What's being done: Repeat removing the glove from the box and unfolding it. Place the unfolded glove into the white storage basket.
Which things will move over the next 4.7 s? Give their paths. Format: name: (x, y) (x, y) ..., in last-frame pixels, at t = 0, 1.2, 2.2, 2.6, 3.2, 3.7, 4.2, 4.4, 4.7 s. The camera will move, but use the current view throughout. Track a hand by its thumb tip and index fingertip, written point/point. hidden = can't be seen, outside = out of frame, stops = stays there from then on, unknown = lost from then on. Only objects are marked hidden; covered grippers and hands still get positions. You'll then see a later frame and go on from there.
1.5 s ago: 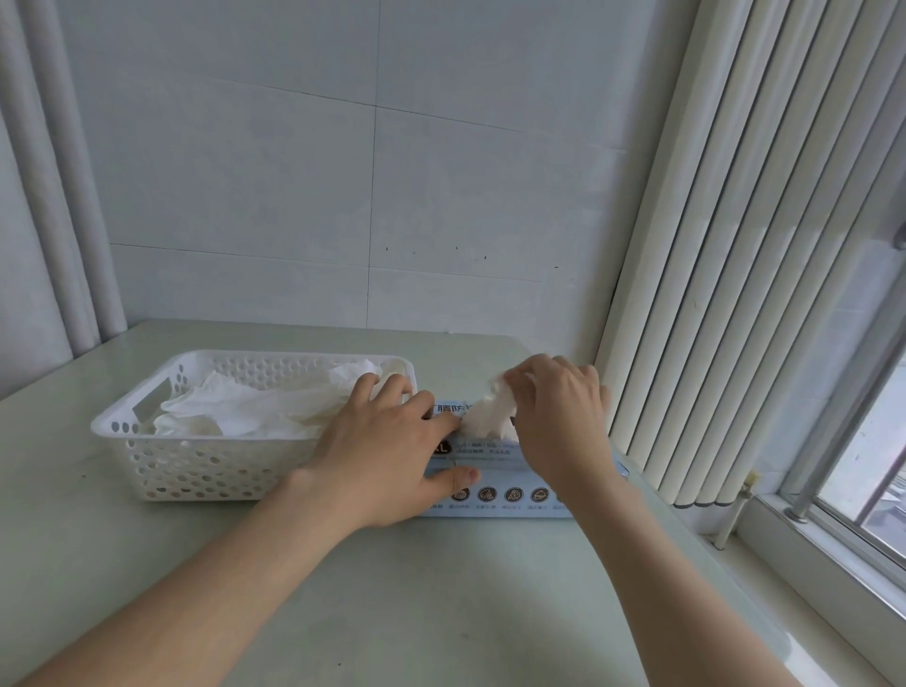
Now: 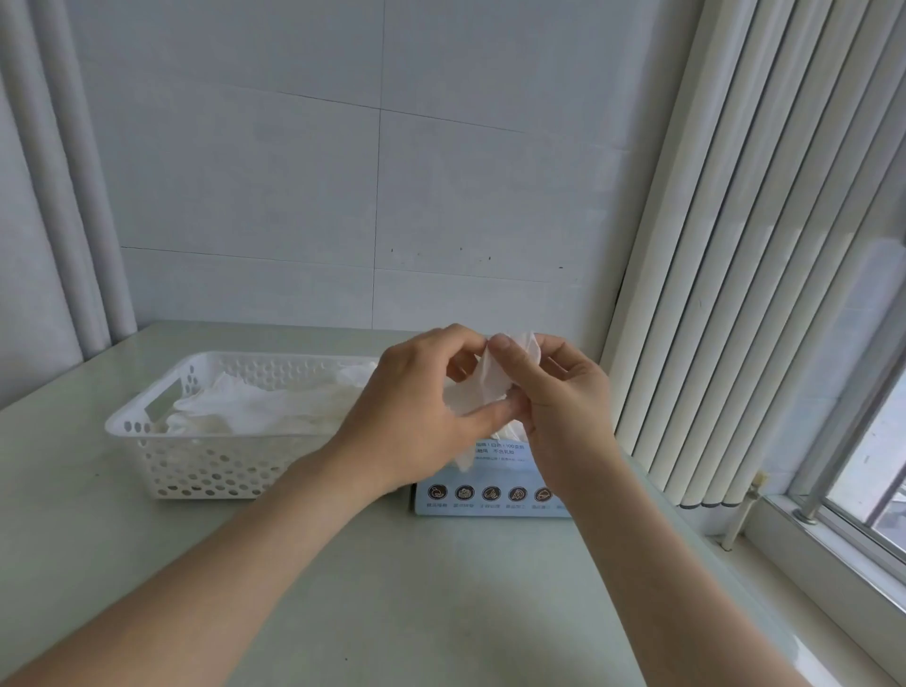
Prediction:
white disposable glove: (488, 382) (473, 398) (345, 374) (275, 367) (244, 398) (330, 392) (292, 403) stops
left hand: (520, 402)/(496, 363) (447, 342)/(437, 365) (370, 290)/(353, 309) (285, 312)/(244, 342) (267, 371)/(247, 342) (335, 379)/(321, 386) (465, 419)/(462, 416) (467, 432)/(465, 423) (462, 435)/(461, 433)
right hand: (493, 345)/(502, 353) (491, 351)/(478, 375) (465, 378)/(441, 365) (395, 299)/(382, 301) (326, 389)/(316, 376) (438, 367)/(404, 360) (512, 415)/(499, 405) (504, 411)/(500, 420) (528, 381)/(523, 402)

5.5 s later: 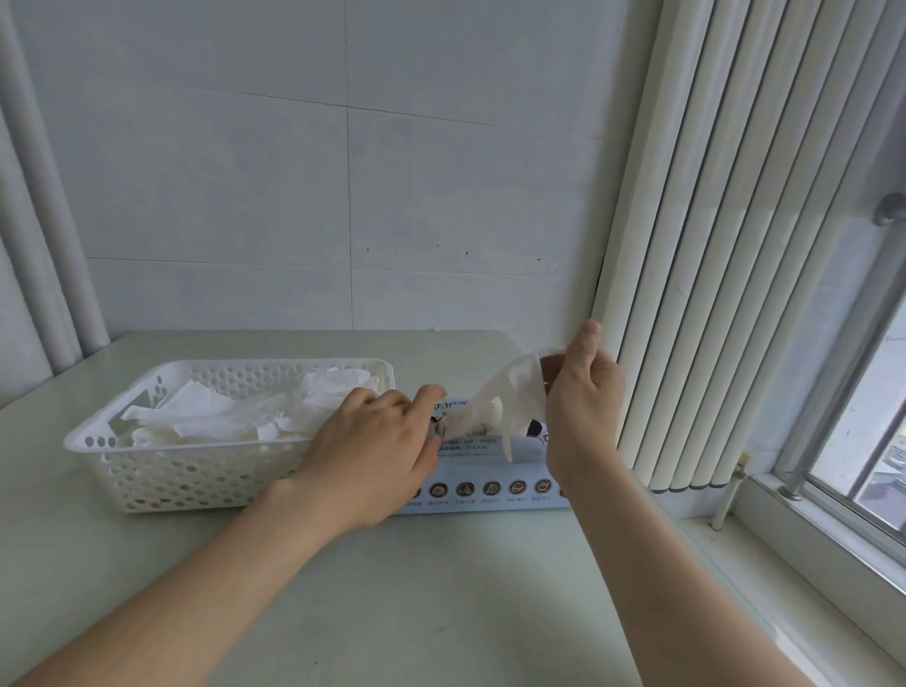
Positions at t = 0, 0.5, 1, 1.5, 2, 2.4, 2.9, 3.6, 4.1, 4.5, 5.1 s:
white disposable glove: (507, 398) (462, 409) (436, 401) (458, 404) (430, 395) (418, 392) (392, 409) (353, 423) (327, 383) (242, 364) (169, 401)
left hand: (437, 428)/(441, 394) (440, 378)/(433, 405) (395, 353)/(408, 380) (411, 372)/(409, 329) (415, 346)/(420, 369) (395, 344)/(394, 369) (407, 352)/(418, 359) (378, 309)/(374, 351) (316, 280)/(329, 311) (229, 305)/(235, 328) (191, 375)/(195, 346)
right hand: (592, 322)/(545, 364) (479, 351)/(460, 369) (493, 390)/(477, 386) (512, 338)/(496, 348) (444, 379)/(450, 339) (456, 363)/(448, 371) (419, 386)/(402, 388) (440, 374)/(456, 389) (438, 369)/(433, 365) (387, 336)/(411, 313) (292, 373)/(274, 363)

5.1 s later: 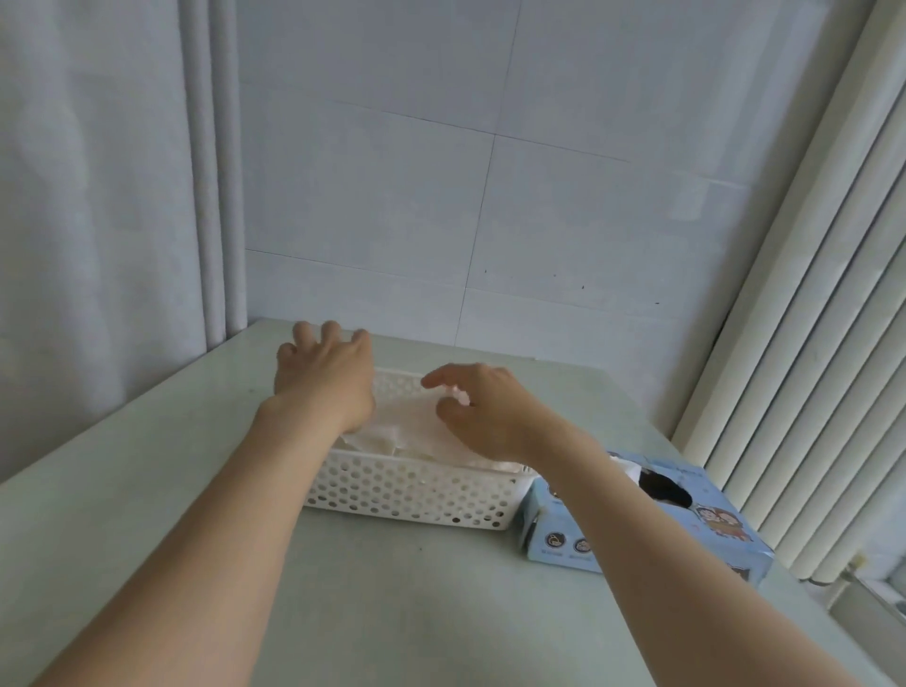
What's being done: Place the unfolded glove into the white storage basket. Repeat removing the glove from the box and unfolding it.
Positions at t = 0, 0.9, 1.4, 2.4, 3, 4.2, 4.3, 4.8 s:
white disposable glove: (408, 425) (479, 453) stops
white disposable glove: (626, 469) (626, 469) (618, 478) (647, 464) (690, 478) (642, 472) (651, 484) (610, 502)
left hand: (353, 381)/(355, 352) (517, 423)/(518, 430) (593, 491)/(573, 500) (618, 534)/(607, 472) (631, 534)/(602, 484) (616, 460)/(619, 472) (617, 456)/(625, 513) (593, 421)/(561, 481)
right hand: (448, 396)/(426, 381) (607, 471)/(603, 445) (624, 461)/(614, 461) (692, 431)/(688, 437) (727, 414)/(736, 414) (671, 439)/(664, 436) (677, 438)/(671, 422) (628, 460)/(646, 405)

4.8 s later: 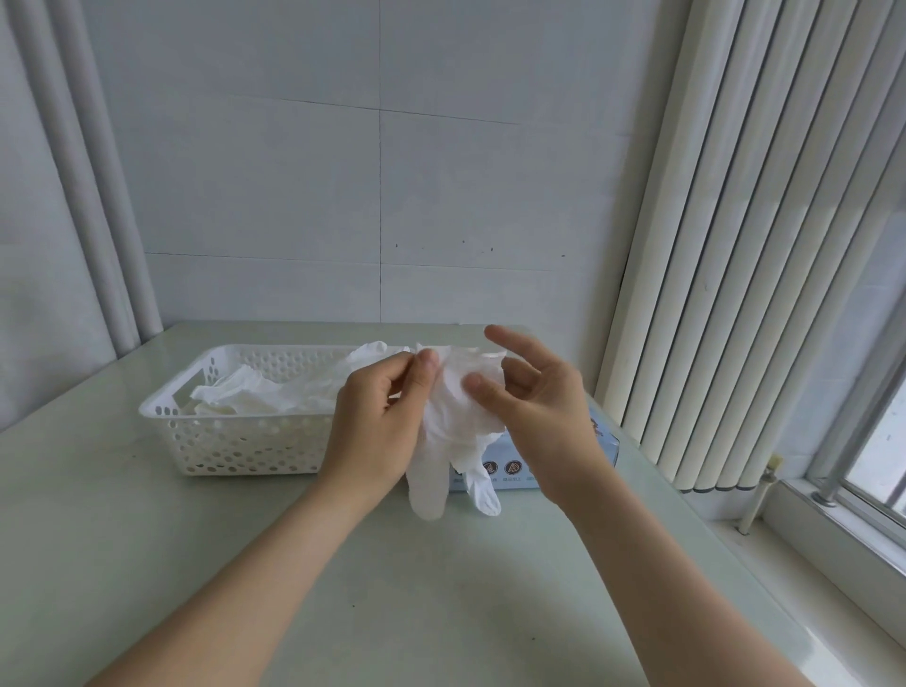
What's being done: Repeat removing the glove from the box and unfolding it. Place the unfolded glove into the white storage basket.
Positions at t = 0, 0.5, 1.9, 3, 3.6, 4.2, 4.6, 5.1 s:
white disposable glove: (456, 418) (452, 415) (428, 379) (352, 369) (298, 370) (306, 387) stops
left hand: (429, 350)/(411, 407) (437, 352)/(442, 374) (372, 315)/(375, 353) (282, 306)/(282, 330) (219, 317)/(230, 321) (259, 379)/(252, 410) (281, 396)/(271, 417) (276, 375)/(277, 396)
right hand: (472, 382)/(489, 334) (489, 363)/(475, 352) (476, 359)/(489, 396) (403, 307)/(400, 316) (348, 330)/(346, 319) (319, 399)/(353, 399) (322, 404)/(360, 370) (325, 401)/(359, 424)

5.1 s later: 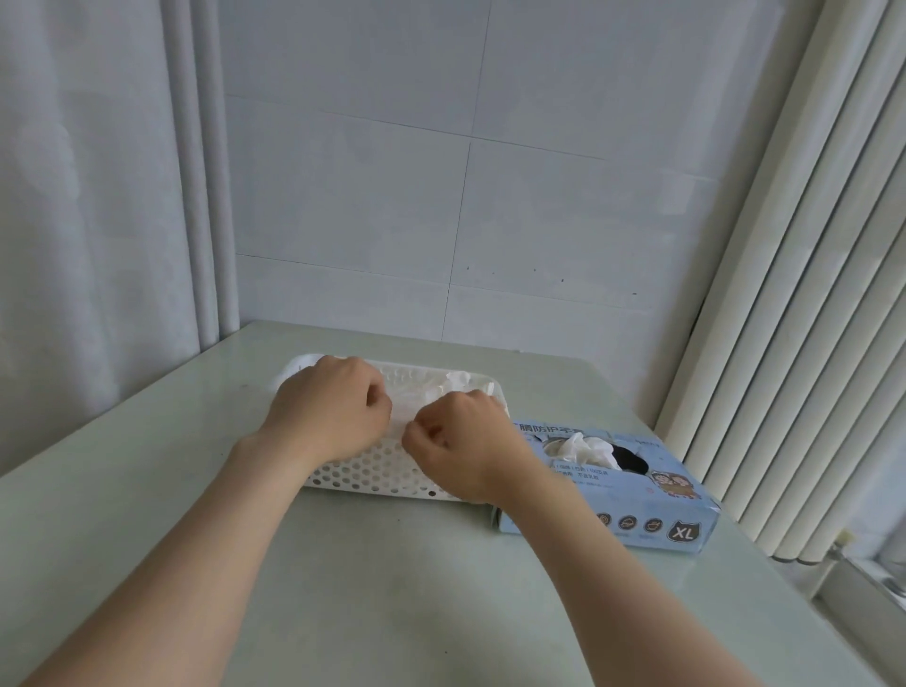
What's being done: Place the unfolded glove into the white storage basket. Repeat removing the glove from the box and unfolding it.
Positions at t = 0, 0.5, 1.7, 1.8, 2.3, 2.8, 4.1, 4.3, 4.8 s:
white disposable glove: (585, 452) (585, 452) (590, 437) (596, 435) (601, 436) (582, 459) (520, 433) (534, 454) (510, 432)
left hand: (372, 393)/(370, 415) (458, 403)/(455, 413) (568, 506)/(547, 459) (569, 507)/(545, 461) (572, 494)/(540, 459) (609, 465)/(587, 449) (545, 428)/(506, 403) (555, 453)/(546, 448) (474, 383)/(469, 401)
right hand: (420, 427)/(452, 455) (534, 408)/(511, 398) (644, 402)/(634, 396) (663, 396)/(651, 390) (664, 397)/(653, 394) (586, 417)/(587, 429) (561, 462)/(543, 439) (571, 456)/(546, 436) (590, 467)/(612, 494)

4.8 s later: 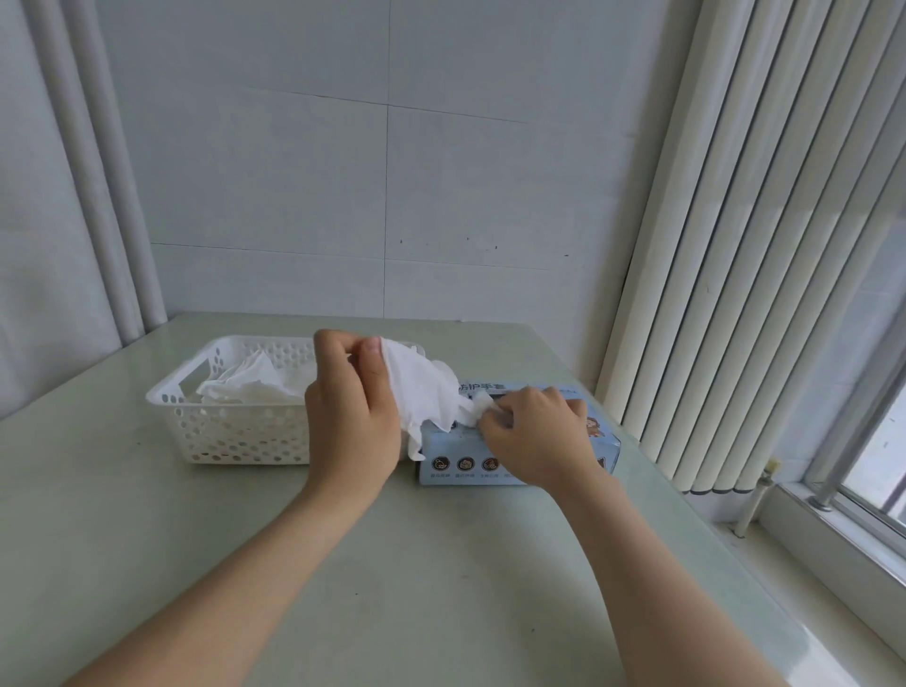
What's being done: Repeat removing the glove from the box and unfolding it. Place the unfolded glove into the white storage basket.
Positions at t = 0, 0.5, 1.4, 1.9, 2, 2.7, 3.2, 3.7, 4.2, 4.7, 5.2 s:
white disposable glove: (416, 388) (409, 389) (422, 439) (409, 440) (425, 427) (399, 381) (341, 354) (316, 373) (334, 375) (334, 365) (248, 374)
left hand: (368, 342)/(366, 360) (372, 333)/(370, 351) (415, 366)/(421, 348) (368, 359)/(370, 377) (368, 363)/(368, 378) (349, 316)/(328, 362) (275, 294)/(268, 330) (226, 342)/(227, 345) (348, 382)/(330, 357) (353, 399)/(321, 375) (382, 346)/(398, 355)
right hand: (504, 415)/(522, 437) (429, 421)/(449, 363) (444, 353)/(435, 394) (425, 388)/(429, 411) (433, 376)/(432, 388) (442, 354)/(439, 383) (400, 328)/(399, 347) (400, 333)/(394, 312) (374, 383)/(355, 360) (361, 374)/(357, 375) (444, 387)/(419, 379)

